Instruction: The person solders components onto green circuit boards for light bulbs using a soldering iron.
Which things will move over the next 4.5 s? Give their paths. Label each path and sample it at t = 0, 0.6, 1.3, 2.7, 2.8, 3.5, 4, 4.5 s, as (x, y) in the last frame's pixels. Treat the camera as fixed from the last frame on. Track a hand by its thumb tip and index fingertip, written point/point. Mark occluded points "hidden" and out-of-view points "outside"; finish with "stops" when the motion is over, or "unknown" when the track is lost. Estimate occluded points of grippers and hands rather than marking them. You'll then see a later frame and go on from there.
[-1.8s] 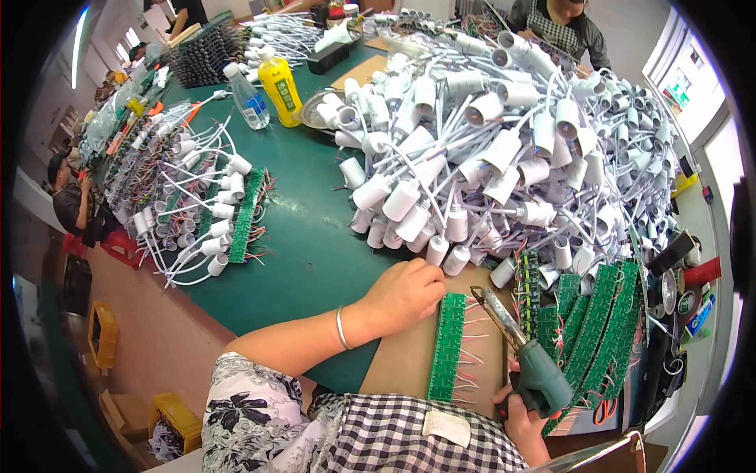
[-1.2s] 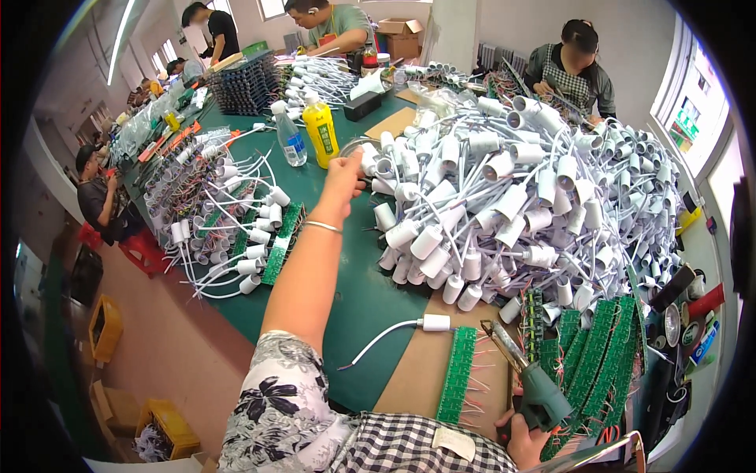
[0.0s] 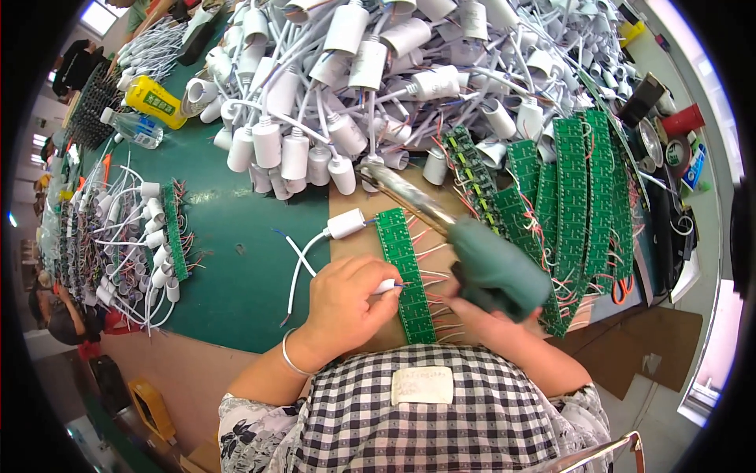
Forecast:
green soldering gun: (482, 254) (462, 235) (513, 290) (500, 279) (501, 275) (511, 277) stops
white lamp socket with cable: (385, 286) (399, 296) hidden hidden hidden hidden hidden hidden
left hand: (395, 292)/(392, 282) (402, 299)/(404, 291) (366, 242)/(366, 234) (372, 236)/(373, 230) (372, 236)/(374, 230) (375, 238)/(375, 228) (376, 241)/(375, 228) (375, 250)/(374, 241)
right hand: (444, 309)/(447, 288) (426, 290)/(431, 275) (492, 327)/(491, 305) (488, 316)/(486, 287) (491, 312)/(488, 281) (496, 316)/(497, 274) stops

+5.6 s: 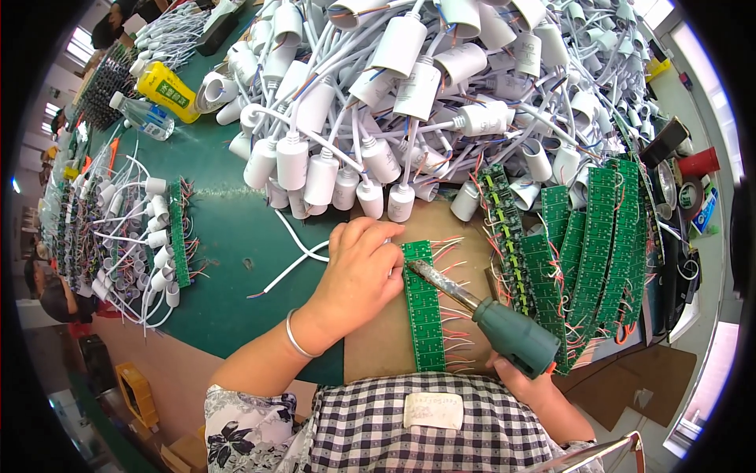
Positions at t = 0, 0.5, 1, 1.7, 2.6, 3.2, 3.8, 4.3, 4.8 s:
green soldering gun: (506, 328) (500, 330) (510, 332) (510, 331) (526, 330) (526, 328) (527, 326) (553, 321) (563, 354)
right hand: (487, 365)/(489, 345) (484, 367)/(489, 340) (488, 365)/(491, 344) (487, 367)/(489, 347) (499, 358)/(497, 343) (499, 357)/(497, 343) (503, 360)/(505, 318) (524, 357)/(535, 316) (530, 384)/(546, 350)

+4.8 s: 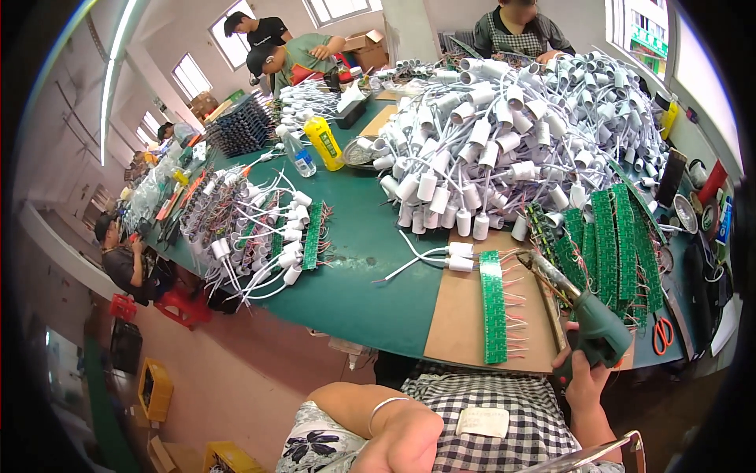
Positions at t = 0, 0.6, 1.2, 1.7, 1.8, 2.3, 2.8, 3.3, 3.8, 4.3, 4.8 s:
green soldering gun: (595, 322) (593, 314) (599, 286) (601, 283) (604, 283) (570, 279) (567, 290) (551, 297) (535, 301) (593, 308) (586, 332)
white lamp socket with cable: hidden hidden (381, 163) (339, 128) (333, 114) (514, 299) (514, 320) (502, 328) hidden hidden hidden
left hand: outside outside (368, 178)/(361, 167) (348, 127)/(337, 121) (351, 118)/(337, 107) (512, 314)/(521, 292) (513, 331)/(521, 307) (507, 334)/(516, 313) (500, 327)/(504, 317) (460, 311)/(461, 304) (463, 285)/(461, 283)
right hand: (573, 354)/(582, 323) (571, 344)/(575, 315) (584, 313)/(583, 295) (579, 310)/(573, 299) (578, 311)/(571, 305) (526, 308)/(536, 284) (524, 321)/(525, 315) (512, 325)/(515, 318) (504, 327)/(510, 319) (555, 342)/(559, 331) (563, 361)/(564, 331)

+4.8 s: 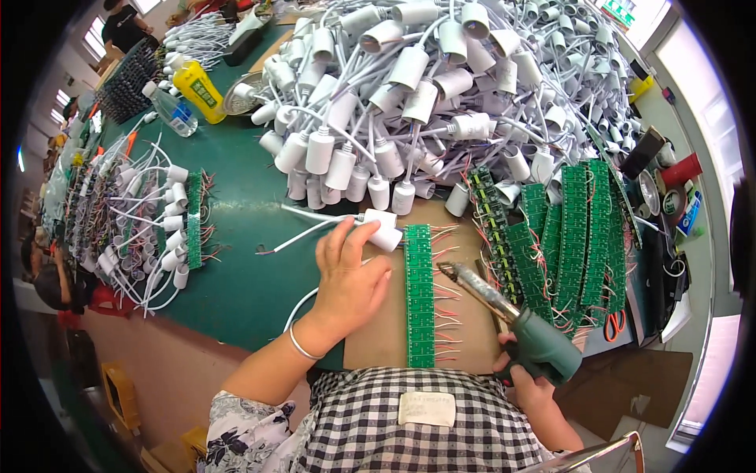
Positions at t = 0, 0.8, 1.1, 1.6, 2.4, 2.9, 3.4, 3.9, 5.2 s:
green soldering gun: (539, 338) (516, 326) (513, 323) (504, 313) (530, 310) (530, 311) (524, 319) (521, 317) (517, 324)
left hand: (384, 274)/(381, 274) (394, 264)/(392, 261) (396, 261)/(393, 257) stops
right hand: (510, 370)/(513, 334) (501, 357)/(495, 327) (498, 357)/(492, 330) (487, 348)/(485, 325) (496, 341)/(497, 314) (502, 345)/(504, 311) (502, 353)/(505, 315) (499, 354)/(502, 314) (495, 353)/(489, 325)

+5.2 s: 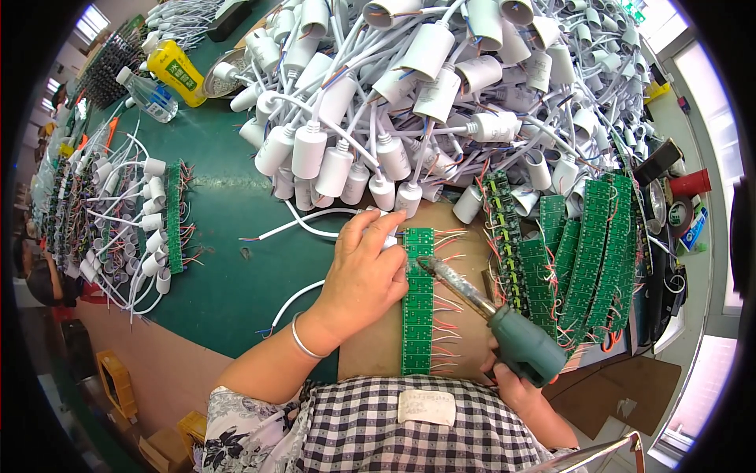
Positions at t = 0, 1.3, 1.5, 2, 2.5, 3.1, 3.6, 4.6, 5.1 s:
green soldering gun: (520, 337) (542, 297) (548, 294) (569, 294) (492, 318) (472, 318) (481, 301) (536, 313) (516, 342)
white lamp socket with cable: hidden (238, 60) (251, 50) (210, 102) (433, 351) (422, 351) (393, 324) hidden hidden
right hand: (495, 364)/(491, 335) (518, 335)/(511, 340) (523, 332)/(516, 338) (528, 334)/(526, 319) (444, 353)/(456, 334) (430, 350)/(443, 327) (433, 344)/(436, 322) (473, 355)/(479, 328) (486, 376)/(489, 367)

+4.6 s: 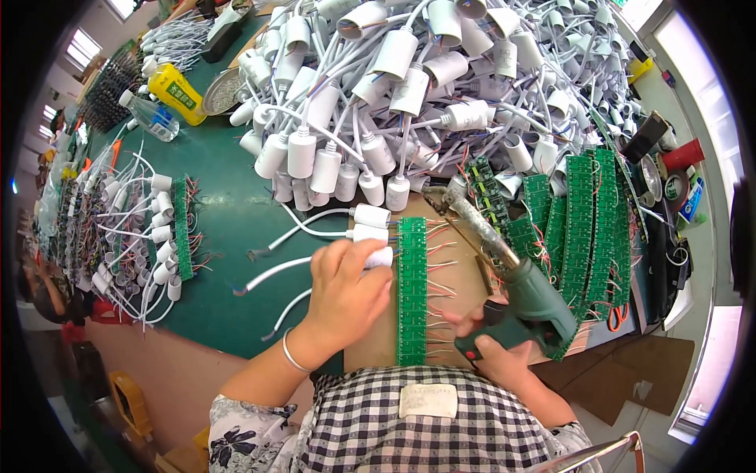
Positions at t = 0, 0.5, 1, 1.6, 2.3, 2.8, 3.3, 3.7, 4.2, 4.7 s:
green soldering gun: (532, 293) (517, 326) (509, 322) (499, 326) (518, 329) (498, 326) (520, 321) (516, 321) (520, 321) (512, 327)
left hand: (379, 287)/(379, 283) (394, 272)/(393, 267) (393, 270)/(396, 262) (395, 272)/(399, 262) (396, 271)/(398, 263) (396, 273)/(398, 263) (394, 271)/(396, 266) (395, 271)/(395, 266) (392, 283)/(394, 267) (394, 277)/(396, 268)
right hand: (474, 339)/(478, 312) (490, 363)/(492, 353) (492, 356)/(489, 331) (478, 365)/(481, 354) (494, 359)/(494, 325) (479, 363)/(481, 348) (492, 358)/(498, 316) (489, 358)/(498, 315) (492, 359)/(499, 318) (490, 361)/(494, 326)

